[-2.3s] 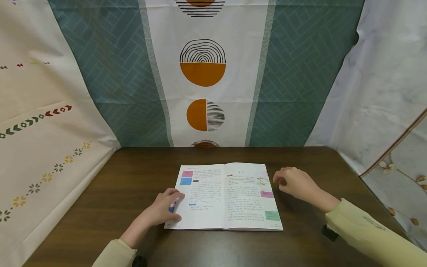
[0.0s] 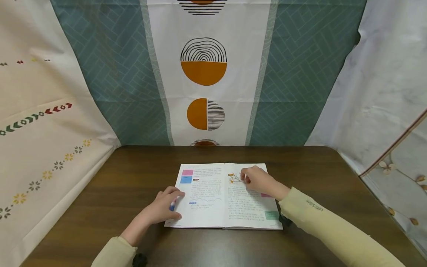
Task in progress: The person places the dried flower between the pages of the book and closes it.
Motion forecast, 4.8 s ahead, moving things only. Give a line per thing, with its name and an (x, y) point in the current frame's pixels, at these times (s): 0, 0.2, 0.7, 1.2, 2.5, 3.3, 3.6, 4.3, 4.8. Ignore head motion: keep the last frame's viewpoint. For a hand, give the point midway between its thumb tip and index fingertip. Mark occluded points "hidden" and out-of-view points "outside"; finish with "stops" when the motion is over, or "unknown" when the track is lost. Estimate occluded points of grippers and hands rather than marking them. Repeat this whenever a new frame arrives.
left hand: (181, 208) (181, 207) (180, 207) (178, 206) (173, 206) (173, 203) (174, 202) (174, 193) (185, 174)
right hand: (242, 183) (242, 183) (250, 190) (265, 198) (275, 211) (274, 211) unknown

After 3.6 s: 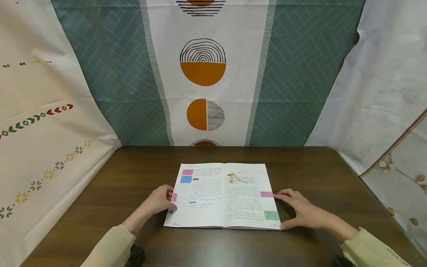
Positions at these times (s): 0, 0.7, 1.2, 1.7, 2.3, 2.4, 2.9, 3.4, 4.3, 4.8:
paperback book: (223, 197) (223, 196) (223, 194) (227, 194) (233, 194) (234, 193) (241, 195) (246, 193) (250, 193) (251, 193)
left hand: (173, 202) (174, 193) (185, 174) (198, 164) (210, 165) (210, 161) (222, 162) (238, 165) (263, 175) (270, 185)

